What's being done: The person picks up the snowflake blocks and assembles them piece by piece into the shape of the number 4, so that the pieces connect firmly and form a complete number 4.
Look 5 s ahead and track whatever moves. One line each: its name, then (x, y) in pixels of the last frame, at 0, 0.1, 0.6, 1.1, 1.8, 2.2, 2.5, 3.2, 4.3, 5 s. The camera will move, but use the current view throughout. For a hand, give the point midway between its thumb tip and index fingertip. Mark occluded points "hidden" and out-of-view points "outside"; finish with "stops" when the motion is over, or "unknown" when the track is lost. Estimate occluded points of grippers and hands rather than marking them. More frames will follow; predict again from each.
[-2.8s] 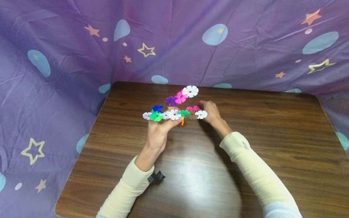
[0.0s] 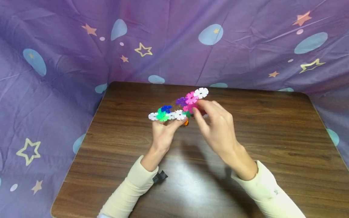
multicolored snowflake block assembly: (179, 112) (179, 112) (177, 113) (176, 112) (171, 109) (174, 111) (174, 111) (173, 111) (175, 112) (177, 113)
pink snowflake block: (192, 109) (191, 108) hidden hidden (185, 106) (190, 111) (189, 111) (185, 110) (185, 107) (191, 111)
left hand: (187, 112) (187, 112) (184, 113) (184, 112) (180, 109) (182, 111) (183, 113) (181, 112) (182, 112) (184, 113)
right hand: (199, 106) (197, 107) (192, 109) (192, 109) (220, 111) (215, 118) (211, 116) (204, 111) (192, 110) (196, 116)

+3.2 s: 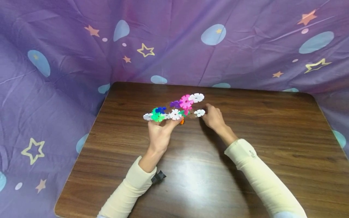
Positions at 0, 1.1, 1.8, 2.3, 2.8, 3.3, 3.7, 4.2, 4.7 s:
multicolored snowflake block assembly: (175, 112) (177, 112) (179, 114) (181, 113) (181, 113) (182, 114) (181, 114) (180, 114) (183, 116)
pink snowflake block: (187, 111) (188, 112) (191, 114) (192, 113) (192, 111) (194, 111) (193, 111) (192, 112) (194, 117)
pink snowflake block: (190, 109) hidden hidden (210, 106) (208, 102) (202, 104) (197, 105) (194, 106) (197, 109)
left hand: (183, 113) (184, 112) (186, 114) (189, 115) (190, 116) (190, 115) (190, 115) (190, 117) (193, 123)
right hand: (206, 111) (194, 111) (198, 117) (213, 105) (214, 101) (207, 104) (202, 105) (206, 101) (211, 95)

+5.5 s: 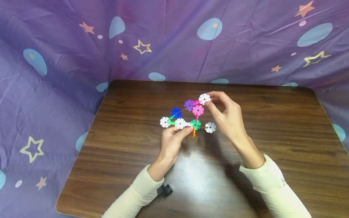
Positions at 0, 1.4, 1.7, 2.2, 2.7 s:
right hand: (211, 99) (210, 107) (210, 108) (208, 109) unknown

